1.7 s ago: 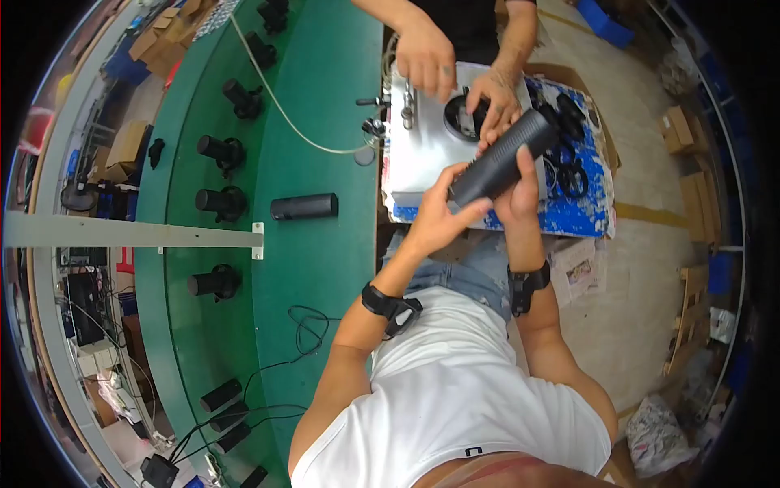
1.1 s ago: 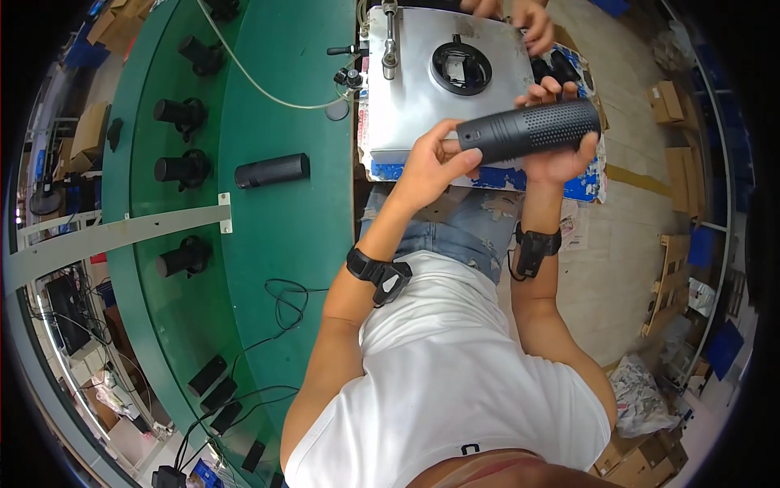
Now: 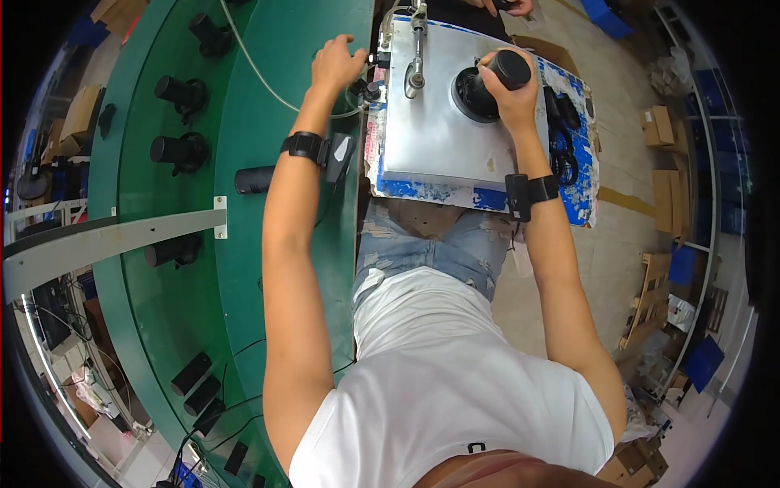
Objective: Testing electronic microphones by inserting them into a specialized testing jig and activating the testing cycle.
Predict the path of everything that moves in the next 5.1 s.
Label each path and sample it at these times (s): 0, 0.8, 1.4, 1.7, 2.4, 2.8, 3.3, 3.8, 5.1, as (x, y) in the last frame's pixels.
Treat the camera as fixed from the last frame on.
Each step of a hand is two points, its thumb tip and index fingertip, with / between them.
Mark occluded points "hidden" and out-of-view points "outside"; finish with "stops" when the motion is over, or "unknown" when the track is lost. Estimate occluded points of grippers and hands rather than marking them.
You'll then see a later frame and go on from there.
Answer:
black cylindrical microphone: (497, 81) (468, 102) (160, 355) (170, 317) stops
black cylindrical microphone: (191, 373) (191, 373) (191, 373) (191, 373) (195, 371) (390, 260) (517, 168) (532, 146) (539, 148)
left hand: (359, 47)/(350, 38) (442, 180)/(406, 112) (170, 289)/(166, 310) (145, 324)/(142, 329) (172, 356)/(171, 365) (376, 237)/(376, 205) (478, 179)/(484, 169) (508, 192)/(497, 132) (460, 148)/(458, 140)
right hand: (481, 67)/(501, 54) (455, 153)/(452, 69) (491, 132)/(489, 124) (482, 141)/(483, 132) (479, 148)/(479, 140) (399, 219)/(360, 214) (563, 165)/(541, 132) (597, 152)/(572, 113) (539, 149)/(553, 116)

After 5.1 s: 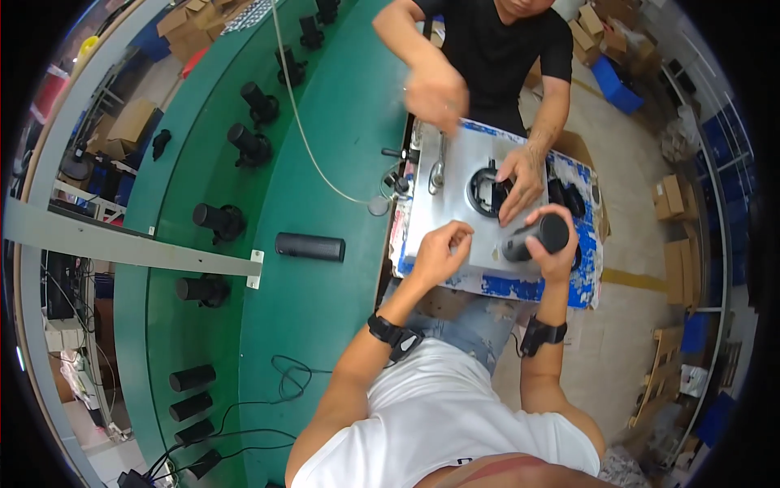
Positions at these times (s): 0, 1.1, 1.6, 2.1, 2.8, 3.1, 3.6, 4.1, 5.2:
black cylindrical microphone: (537, 238) (542, 188) (500, 170) (508, 176) (504, 177) (571, 156) (307, 302) (201, 302) (215, 278)
black cylindrical microphone: (191, 377) (191, 377) (191, 377) (191, 377) (191, 377) (191, 377) (191, 377) (191, 377) (194, 338)
left hand: (469, 239)/(468, 232) (465, 235)/(466, 230) (467, 241)/(468, 236) (467, 238)/(470, 234) (391, 149)/(384, 152) (382, 139)/(375, 127) (325, 305)/(294, 285) (205, 289)/(189, 305) (178, 311)/(161, 320)
right hand: (532, 239)/(546, 209) (561, 189)/(568, 159) (493, 169)/(506, 148) (492, 167)/(521, 158) (495, 178)/(507, 154) (581, 162)/(574, 132) (445, 285)/(431, 242) (469, 256)/(468, 245) (470, 255)/(467, 244)

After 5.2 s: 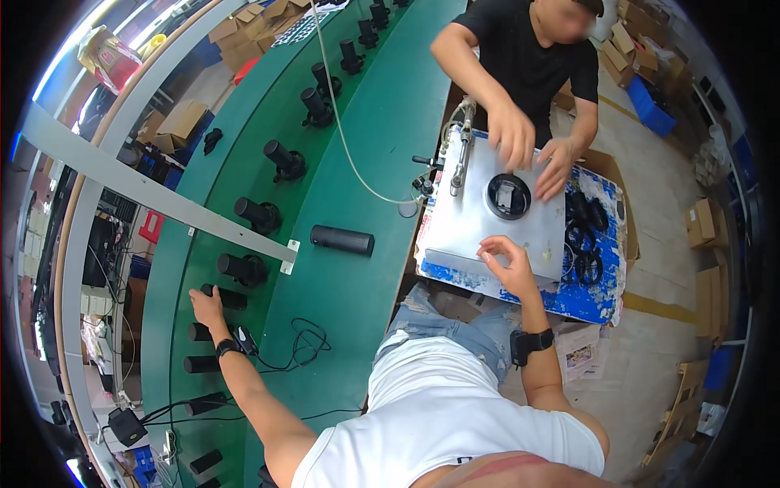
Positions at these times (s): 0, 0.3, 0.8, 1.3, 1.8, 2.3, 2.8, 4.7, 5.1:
black cylindrical microphone: (224, 298) (203, 296) (500, 251) (551, 234) (515, 184) (520, 184) (589, 141) (249, 261) (249, 261)
black cylindrical microphone: (202, 331) (202, 331) (202, 331) (202, 331) (202, 331) (202, 331) (202, 331) (319, 326) (485, 236)
left hand: (213, 287)/(195, 292) (197, 293)/(178, 295) (472, 258)/(462, 220) (505, 258)/(509, 246) (470, 243)/(473, 230) (425, 158)/(417, 159) (422, 157)/(412, 136) (288, 310)/(294, 292) (447, 268)/(443, 227)
right hand: (486, 256)/(485, 246) (478, 252)/(476, 242) (514, 235)/(501, 222) (585, 237)/(578, 204) (505, 179)/(514, 168) (503, 177)/(521, 171) (580, 129)/(583, 125) (446, 280)/(438, 268) (500, 243)/(476, 216)

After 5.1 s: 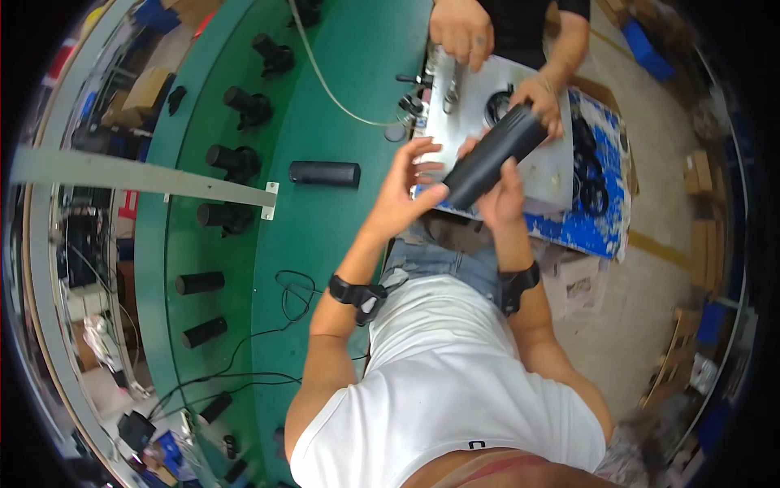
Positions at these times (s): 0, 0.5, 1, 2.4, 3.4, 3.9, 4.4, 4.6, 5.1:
black cylindrical microphone: (494, 156) (544, 169) (549, 106) (615, 64) (212, 226) (224, 212) stops
black cylindrical microphone: (200, 283) (200, 283) (200, 283) (200, 283) (200, 283) (202, 240) (309, 270) (417, 250) (502, 173)
left hand: (449, 195)/(440, 148) (482, 176)/(500, 172) (475, 174)/(496, 190) (402, 80)/(387, 64) (212, 219)/(199, 234) (192, 236)/(183, 238) (287, 244)/(285, 237) (405, 213)/(396, 180) (473, 213)/(464, 177)
right hand: (510, 165)/(478, 135) (563, 181)/(549, 140) (565, 98)/(572, 80) (631, 44)/(624, 27) (475, 164)/(474, 157) (475, 165)/(474, 157) (417, 208)/(413, 198) (421, 224)/(394, 230) (536, 168)/(517, 140)

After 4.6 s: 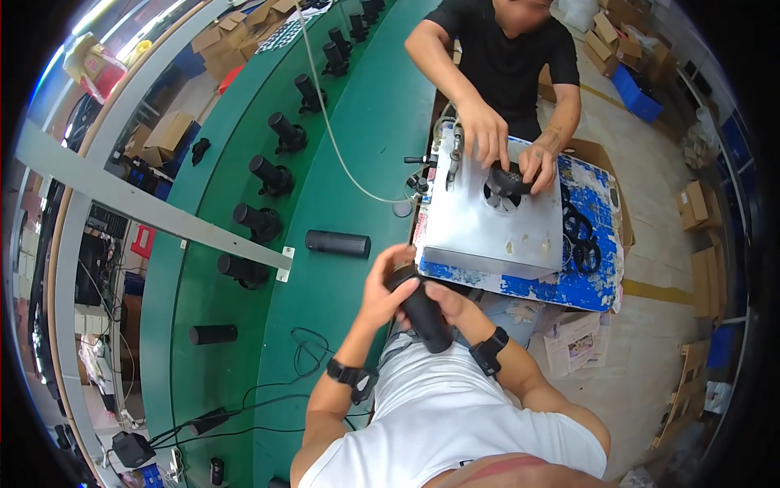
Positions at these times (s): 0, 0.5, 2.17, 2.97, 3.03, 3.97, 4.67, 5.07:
black cylindrical microphone: (420, 310) (497, 239) (531, 241) (532, 243) (531, 242) (532, 242) (536, 243) (540, 247)
left hand: (411, 278)/(402, 249) (471, 276)/(463, 244) (504, 267)/(500, 234) (506, 267)/(500, 235) (506, 267)/(500, 234) (505, 267)/(500, 234) (504, 266)/(501, 232) (499, 251)/(500, 229)
right hand: (424, 288)/(400, 293) (524, 232)/(508, 208) unknown

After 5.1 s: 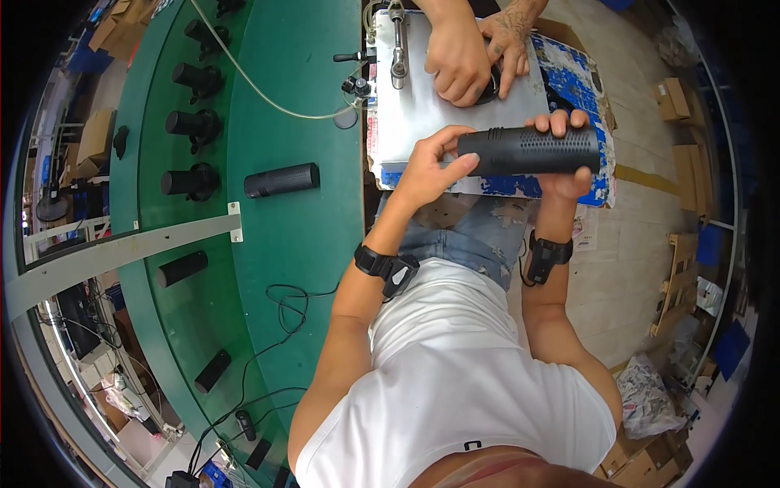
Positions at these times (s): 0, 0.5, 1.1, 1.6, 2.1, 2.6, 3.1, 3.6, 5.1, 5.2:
black cylindrical microphone: (528, 151) (492, 54) (480, 58) (486, 53) (286, 209) (203, 259) stops
black cylindrical microphone: (182, 268) (182, 268) (182, 268) (182, 268) (182, 268) (182, 268) (158, 247) (194, 399) (493, 56) (489, 49)
left hand: (477, 161)/(473, 132) (463, 142)/(468, 133) (350, 46)/(339, 43) (340, 65)/(329, 54) (314, 244)/(273, 218) (169, 254)/(160, 268) (160, 231)/(147, 227) (212, 320)/(183, 296) (426, 166)/(446, 169) (428, 168)/(445, 171)
right hand: (580, 172)/(574, 118) (486, 40)/(493, 18) (460, 49)/(475, 37) (493, 21)/(511, 10) (376, 230)/(350, 162) (454, 144)/(445, 132) (451, 150)/(446, 138) (426, 180)/(410, 158) (502, 30)/(505, 14) (482, 28)/(489, 13)

